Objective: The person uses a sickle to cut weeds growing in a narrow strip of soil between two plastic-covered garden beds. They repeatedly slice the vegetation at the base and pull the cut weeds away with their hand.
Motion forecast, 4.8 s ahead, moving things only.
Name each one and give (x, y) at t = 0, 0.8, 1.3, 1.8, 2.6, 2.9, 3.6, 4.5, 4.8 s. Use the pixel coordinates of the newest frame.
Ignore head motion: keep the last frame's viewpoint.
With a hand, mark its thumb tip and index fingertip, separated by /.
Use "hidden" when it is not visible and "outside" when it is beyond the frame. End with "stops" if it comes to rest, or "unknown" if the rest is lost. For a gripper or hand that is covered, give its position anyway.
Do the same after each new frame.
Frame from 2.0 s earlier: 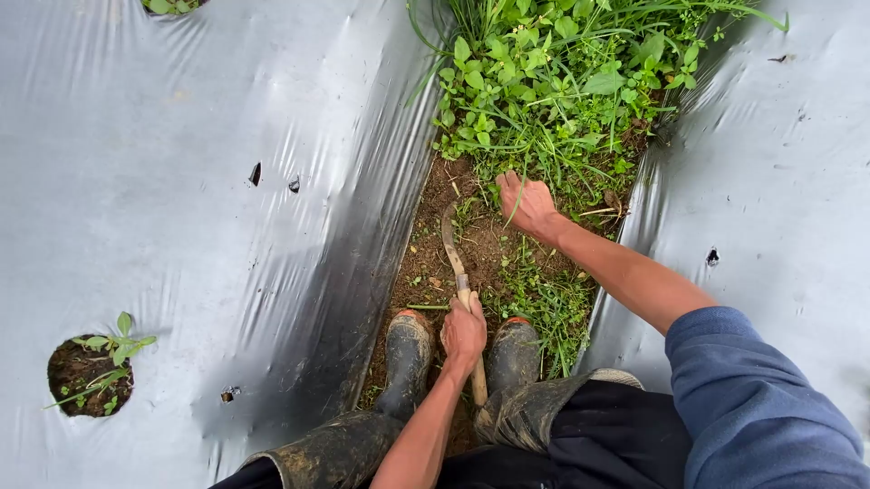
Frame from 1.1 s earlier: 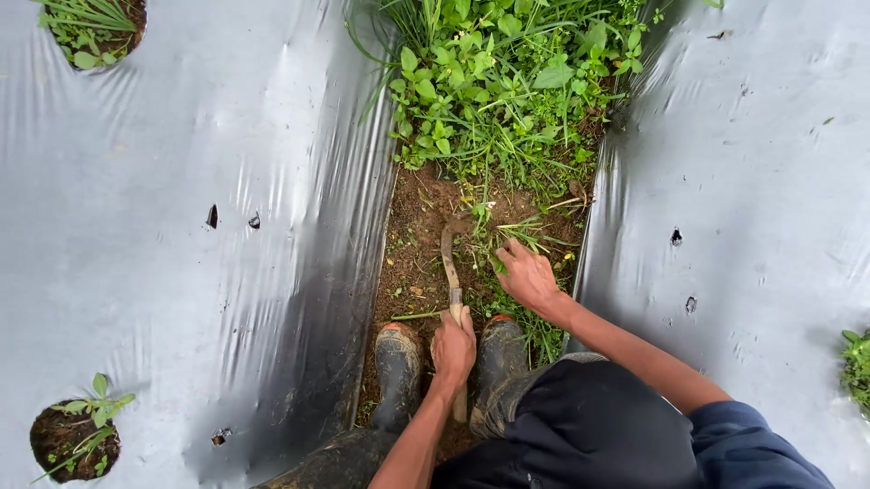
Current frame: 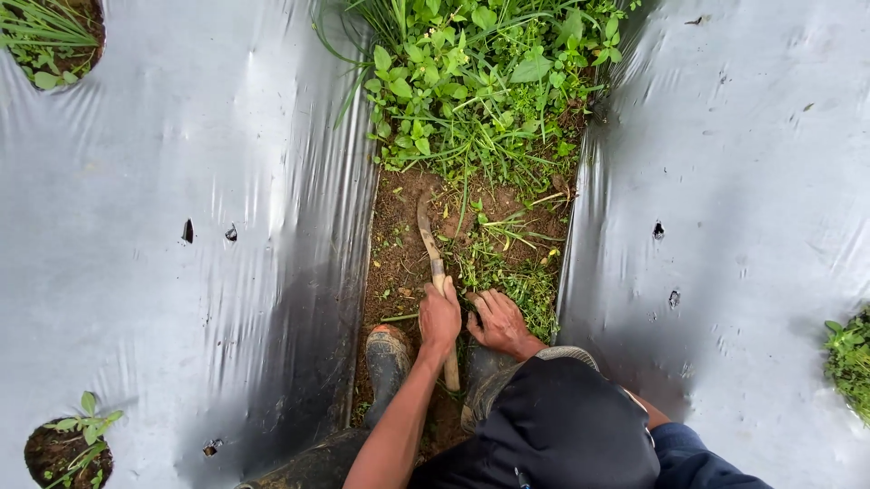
curved sickle with wooden handle: (436, 268) (442, 261) (452, 289) (415, 274) (440, 295) (440, 283) (442, 288) (403, 289) (404, 280)
left hand: (451, 282)/(444, 293) (453, 274)/(447, 285) (458, 305)/(441, 306) (428, 288)/(416, 292) (452, 309)/(441, 315) (452, 298)/(438, 301) (455, 303)/(441, 306) (419, 303)/(408, 304) (423, 295)/(411, 297)

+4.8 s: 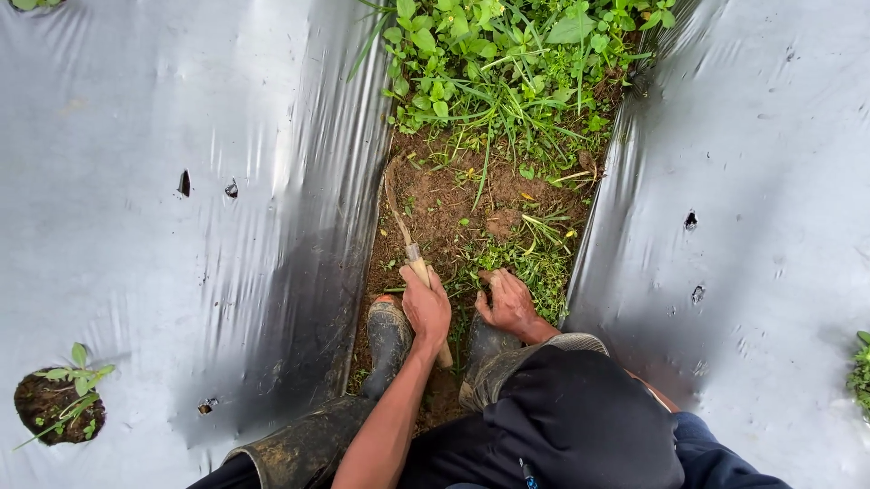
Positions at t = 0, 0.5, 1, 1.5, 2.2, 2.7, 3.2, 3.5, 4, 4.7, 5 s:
curved sickle with wooden handle: (413, 253) (408, 262) (416, 252) (416, 252) (438, 271) (458, 256) (492, 290) (435, 255) (428, 241) (458, 228) (456, 227)
left hand: (432, 270)/(419, 271) (429, 279)/(412, 276) (437, 267)/(431, 265) (437, 272)/(418, 268) (449, 293)/(436, 289) (472, 278)/(458, 279) (482, 303)/(472, 305) (447, 279)/(440, 286) (439, 263)/(428, 262) (463, 251)/(447, 247) (463, 250)/(448, 248)
right hand: (480, 290)/(478, 277) (479, 290)/(479, 278) (478, 291)/(478, 277) (479, 291)/(480, 278) (479, 292)/(478, 276) (479, 292)/(477, 276) (481, 291)/(487, 283) (493, 198)/(509, 167) (545, 209)/(543, 213) (524, 280)/(523, 287) (540, 252)/(573, 224)

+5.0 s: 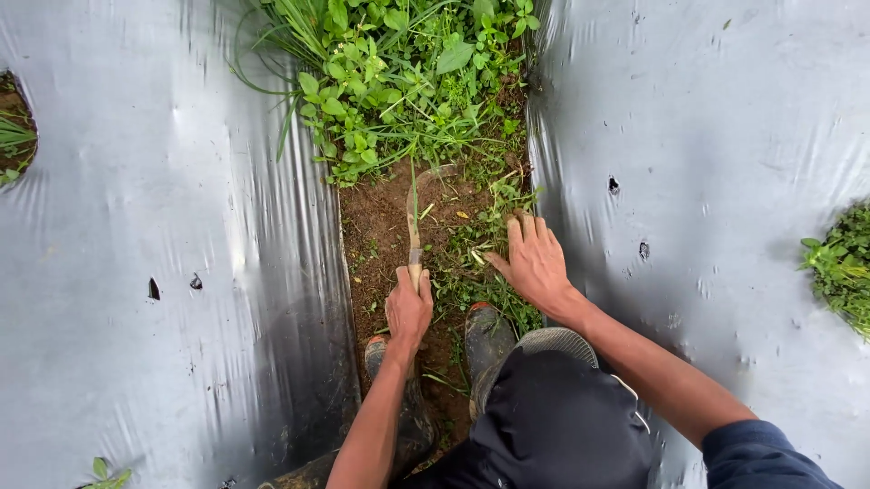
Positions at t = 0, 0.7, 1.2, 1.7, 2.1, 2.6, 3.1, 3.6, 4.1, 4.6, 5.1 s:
curved sickle with wooden handle: (415, 257) (419, 221) (437, 232) (437, 235) (446, 232) (435, 217) (421, 198) (429, 212) (430, 205) (434, 202) (425, 218)
left hand: (426, 276)/(414, 278) (431, 237)/(420, 244) (447, 251)/(431, 250) (442, 254)/(431, 257) (448, 252)/(439, 254) (443, 237)/(430, 242) (437, 218)/(426, 224) (436, 231)/(428, 240) (440, 224)/(428, 228) (445, 221)/(434, 224) (440, 241)/(420, 234)
right hand: (490, 257)/(511, 222) (460, 305)/(458, 293) stops

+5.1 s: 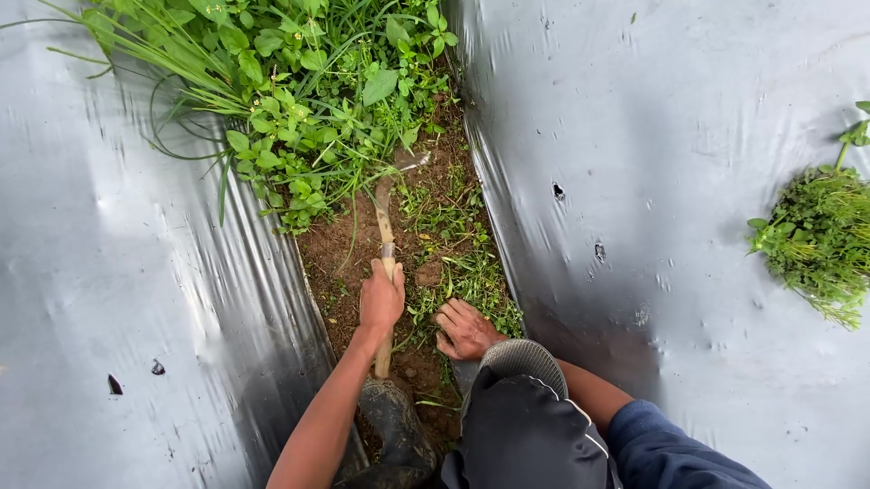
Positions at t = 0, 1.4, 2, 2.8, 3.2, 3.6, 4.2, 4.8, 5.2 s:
curved sickle with wooden handle: (387, 250) (374, 271) (379, 288) (406, 304) (375, 301) (399, 301) (405, 308) (387, 255) (374, 249)
left hand: (406, 271)/(386, 265) (384, 290)/(370, 289) (394, 304)/(384, 312) (421, 323)/(413, 325) (397, 312)/(387, 316) (411, 318)/(402, 320) (421, 330)/(403, 326) (403, 280)/(390, 275) (387, 274)/(367, 264)

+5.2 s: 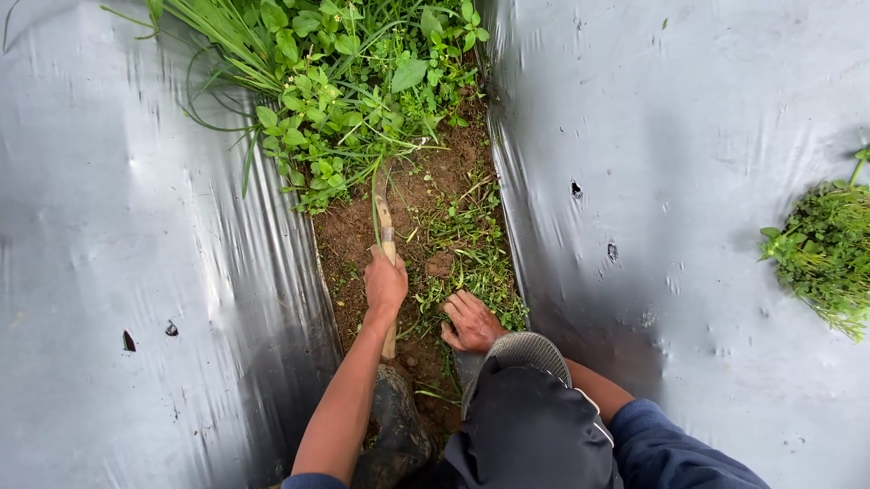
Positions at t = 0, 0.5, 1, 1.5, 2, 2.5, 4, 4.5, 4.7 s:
curved sickle with wooden handle: (387, 235) (396, 233) (381, 237) (389, 252) (394, 260) (391, 258) (403, 252) (354, 256) (343, 263)
left hand: (399, 260)/(379, 250) (411, 257)/(392, 249) (393, 262)/(371, 251) (405, 275)/(396, 275) (402, 289)/(390, 280) (402, 283)/(391, 279) (405, 271)/(398, 275) (364, 283)/(358, 283) (354, 288)/(347, 292)
right hand: (443, 321)/(443, 312) (444, 322)/(444, 313) (442, 320)/(444, 312) (442, 321)/(442, 312) (441, 321)/(442, 313) (440, 321)/(443, 313) (449, 311)/(468, 294) (448, 293)/(445, 258) (429, 303)/(431, 227)

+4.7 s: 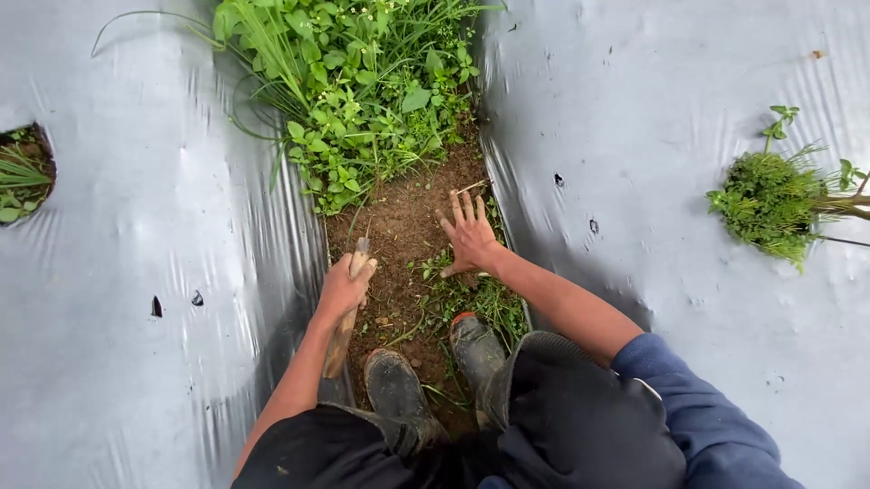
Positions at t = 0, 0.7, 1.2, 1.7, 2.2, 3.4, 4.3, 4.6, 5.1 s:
curved sickle with wooden handle: (362, 247) (368, 225) (355, 217) (320, 225) (299, 237) (283, 274) (317, 277) stops
left hand: (371, 270)/(363, 276) (381, 249)/(370, 248) (371, 236)/(365, 237) (332, 244)/(322, 244) (314, 258)/(294, 256) (300, 288)/(284, 288) (326, 285)/(312, 285) stops
right hand: (440, 279)/(440, 214) (461, 270)/(470, 243) (476, 201)/(483, 185) (469, 194)/(475, 185) (444, 259)/(451, 263) (345, 207)/(341, 207) (344, 215)/(357, 219) (346, 213)/(359, 221) (356, 215)/(362, 220)

